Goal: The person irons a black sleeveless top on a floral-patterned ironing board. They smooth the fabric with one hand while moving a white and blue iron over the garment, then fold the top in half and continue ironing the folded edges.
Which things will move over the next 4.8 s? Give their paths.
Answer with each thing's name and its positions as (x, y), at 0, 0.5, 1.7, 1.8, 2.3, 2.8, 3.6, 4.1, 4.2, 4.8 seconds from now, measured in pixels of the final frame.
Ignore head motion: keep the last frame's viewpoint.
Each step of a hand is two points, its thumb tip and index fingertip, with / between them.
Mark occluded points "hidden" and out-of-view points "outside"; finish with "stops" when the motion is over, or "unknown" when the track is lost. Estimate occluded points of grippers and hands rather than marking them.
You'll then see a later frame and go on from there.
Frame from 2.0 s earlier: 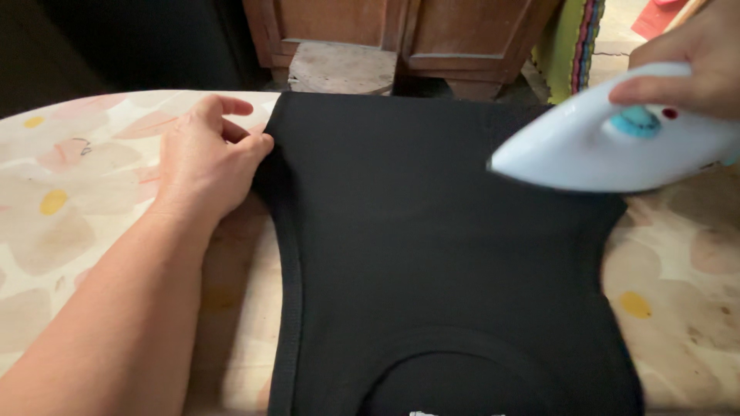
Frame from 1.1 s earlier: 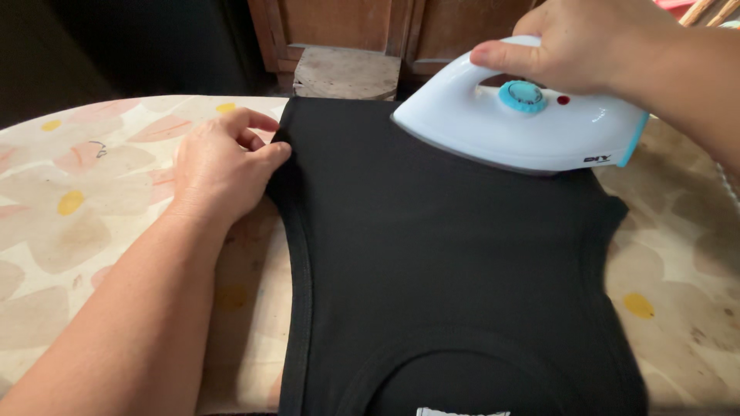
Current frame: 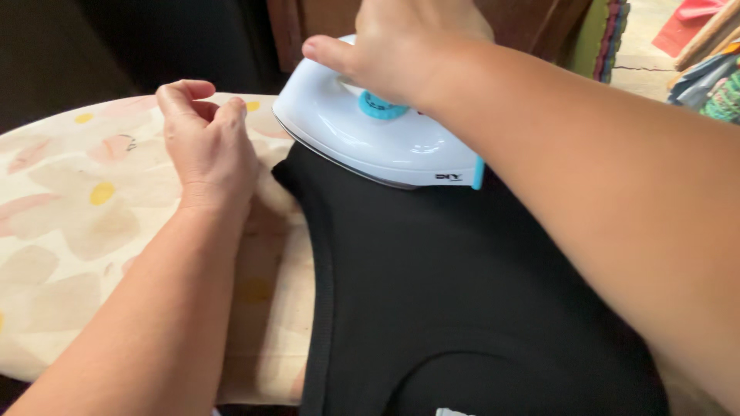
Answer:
white and blue iron: (376, 127) (473, 121) (381, 147) (374, 135) (520, 123) (608, 159) (403, 146) (552, 148) (588, 155) (484, 182)
left hand: (234, 100)/(207, 89) (269, 123)/(248, 108) (196, 85)/(194, 88) (203, 84)/(204, 90) (309, 148)/(277, 135) (301, 151)/(279, 142) (284, 121)/(260, 119) (311, 166)/(287, 145) (307, 167)/(286, 145) (280, 157)/(271, 144)
right hand: (309, 47)/(377, 57) (413, 44)/(465, 72) (308, 75)/(384, 78) (305, 58)/(375, 61) (476, 55)/(519, 70) (592, 120)/(608, 110) (345, 84)/(412, 95) (518, 91)/(570, 116) (555, 104)/(605, 128) (441, 144)/(481, 142)

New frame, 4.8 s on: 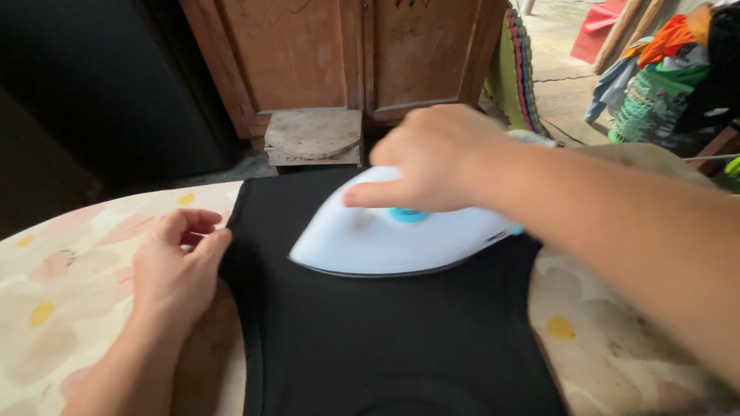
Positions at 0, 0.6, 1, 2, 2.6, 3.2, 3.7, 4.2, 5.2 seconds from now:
white and blue iron: (405, 228) (402, 200) (507, 189) (392, 223) (393, 220) (397, 226) (455, 198) (458, 184) (514, 175)
left hand: (222, 232)/(213, 221) (210, 244)/(207, 245) (232, 253)/(220, 245) (298, 307)/(297, 314) (275, 268)/(278, 271) (248, 208)/(255, 209) (254, 203)/(261, 206) (210, 209)/(211, 199) (226, 231)/(218, 222)
right hand: (353, 203)/(399, 189) (343, 164)/(400, 159) (471, 164)/(509, 156) (330, 186)/(395, 179) (325, 184)/(396, 179) (323, 192)/(387, 185) (407, 163)/(460, 166) (417, 152)/(459, 151) (478, 143)/(514, 146)

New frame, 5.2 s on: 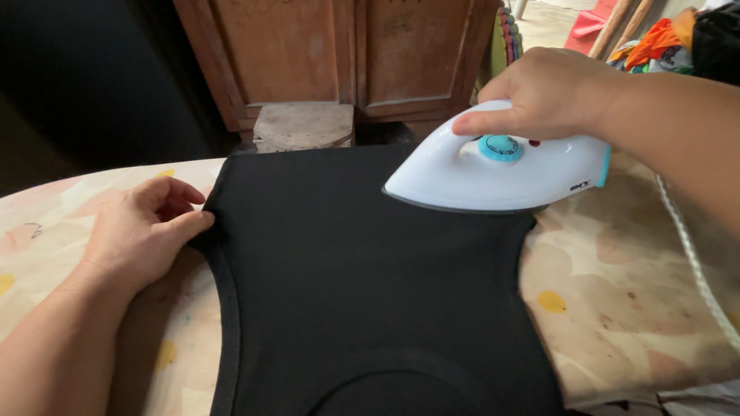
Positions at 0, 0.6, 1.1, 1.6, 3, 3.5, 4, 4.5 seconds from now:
white and blue iron: (497, 164) (359, 185) (351, 166) (506, 152) (328, 158) (457, 152) (447, 175) (319, 169)
left hand: (206, 218)/(198, 209) (167, 189)/(158, 190) (233, 246)/(243, 236) (230, 247)/(251, 198) (226, 222)/(226, 198) (207, 218)/(204, 198) (197, 199)/(186, 184) (193, 206)/(171, 184)
right hand: (462, 130)/(499, 136) (292, 148)/(364, 150) (283, 119)/(347, 117) (466, 113)/(501, 117) (259, 106)/(325, 109) (410, 110)/(458, 114) (407, 145)/(445, 139) (242, 114)/(316, 126)

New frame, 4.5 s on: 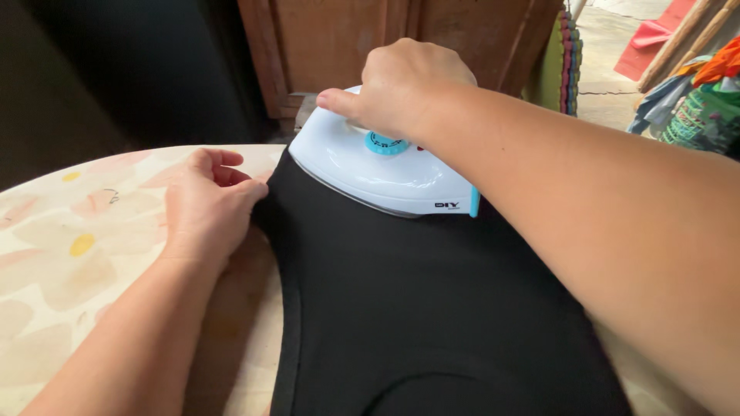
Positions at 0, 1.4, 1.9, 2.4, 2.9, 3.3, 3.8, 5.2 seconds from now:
white and blue iron: (384, 163) (443, 211) (465, 256) (564, 229) (729, 219) outside outside outside
left hand: (256, 188)/(237, 166) (274, 181)/(276, 165) (294, 198)/(292, 165) (297, 205)/(289, 164) (294, 208)/(273, 170) (288, 208)/(270, 171) (284, 205)/(265, 169) (233, 253)/(234, 232)
right hand: (320, 104)/(384, 121) (394, 178)/(442, 170) (392, 215)/(467, 210) (516, 163)/(567, 175) (710, 137)/outside (723, 150)/outside (734, 152)/outside (651, 262)/(648, 258)

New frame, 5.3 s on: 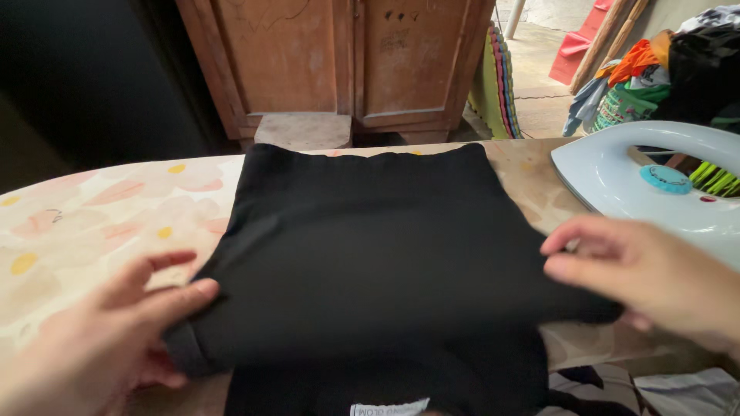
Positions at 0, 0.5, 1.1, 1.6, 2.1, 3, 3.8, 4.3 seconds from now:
white and blue iron: (659, 187) (659, 187) (659, 187) (659, 187) (659, 187) (659, 187) (594, 146) (449, 157)
left hand: (202, 292)/(184, 273) (273, 357)/(196, 256) (224, 286)/(176, 211) (226, 255)/(186, 242) (255, 151)/(233, 140) (356, 231)/(327, 173) (250, 203)/(221, 165) (242, 188)/(222, 159)
right hand: (552, 264)/(557, 253) (573, 250)/(552, 219) (556, 252)/(562, 193) (526, 248)/(545, 222) (488, 132)/(496, 109) (435, 210)/(454, 166) (611, 124)/(604, 100) (427, 140)/(469, 120)

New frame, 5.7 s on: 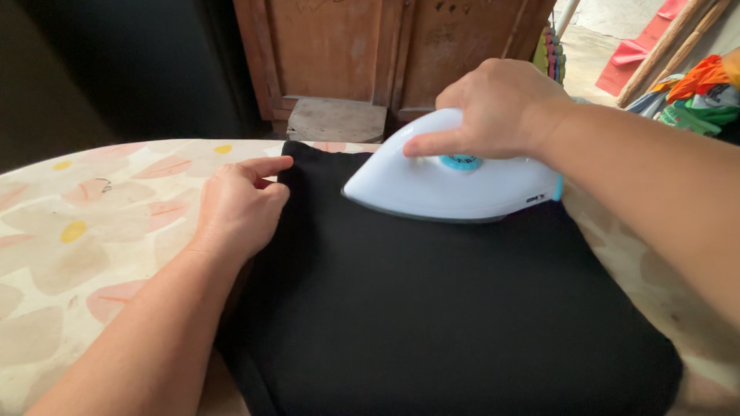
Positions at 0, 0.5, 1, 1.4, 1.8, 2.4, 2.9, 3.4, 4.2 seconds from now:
white and blue iron: (456, 176) (454, 169) (424, 214) (376, 182) (362, 161) (411, 190) (379, 181) (376, 163) (581, 165)
left hand: (275, 192)/(283, 161) (273, 186)/(280, 164) (220, 167)/(219, 139) (203, 172)/(189, 152) (202, 170)/(187, 153) (203, 170)/(188, 150) (195, 173)/(181, 153) (197, 173)/(177, 154) (315, 201)/(300, 171)
right hand: (410, 153)/(462, 137) (410, 138)/(469, 139) (384, 197)/(435, 164) (318, 158)/(374, 133) (306, 126)/(371, 115) (362, 168)/(418, 150) (325, 156)/(380, 135) (325, 135)/(384, 123) (556, 140)/(583, 126)

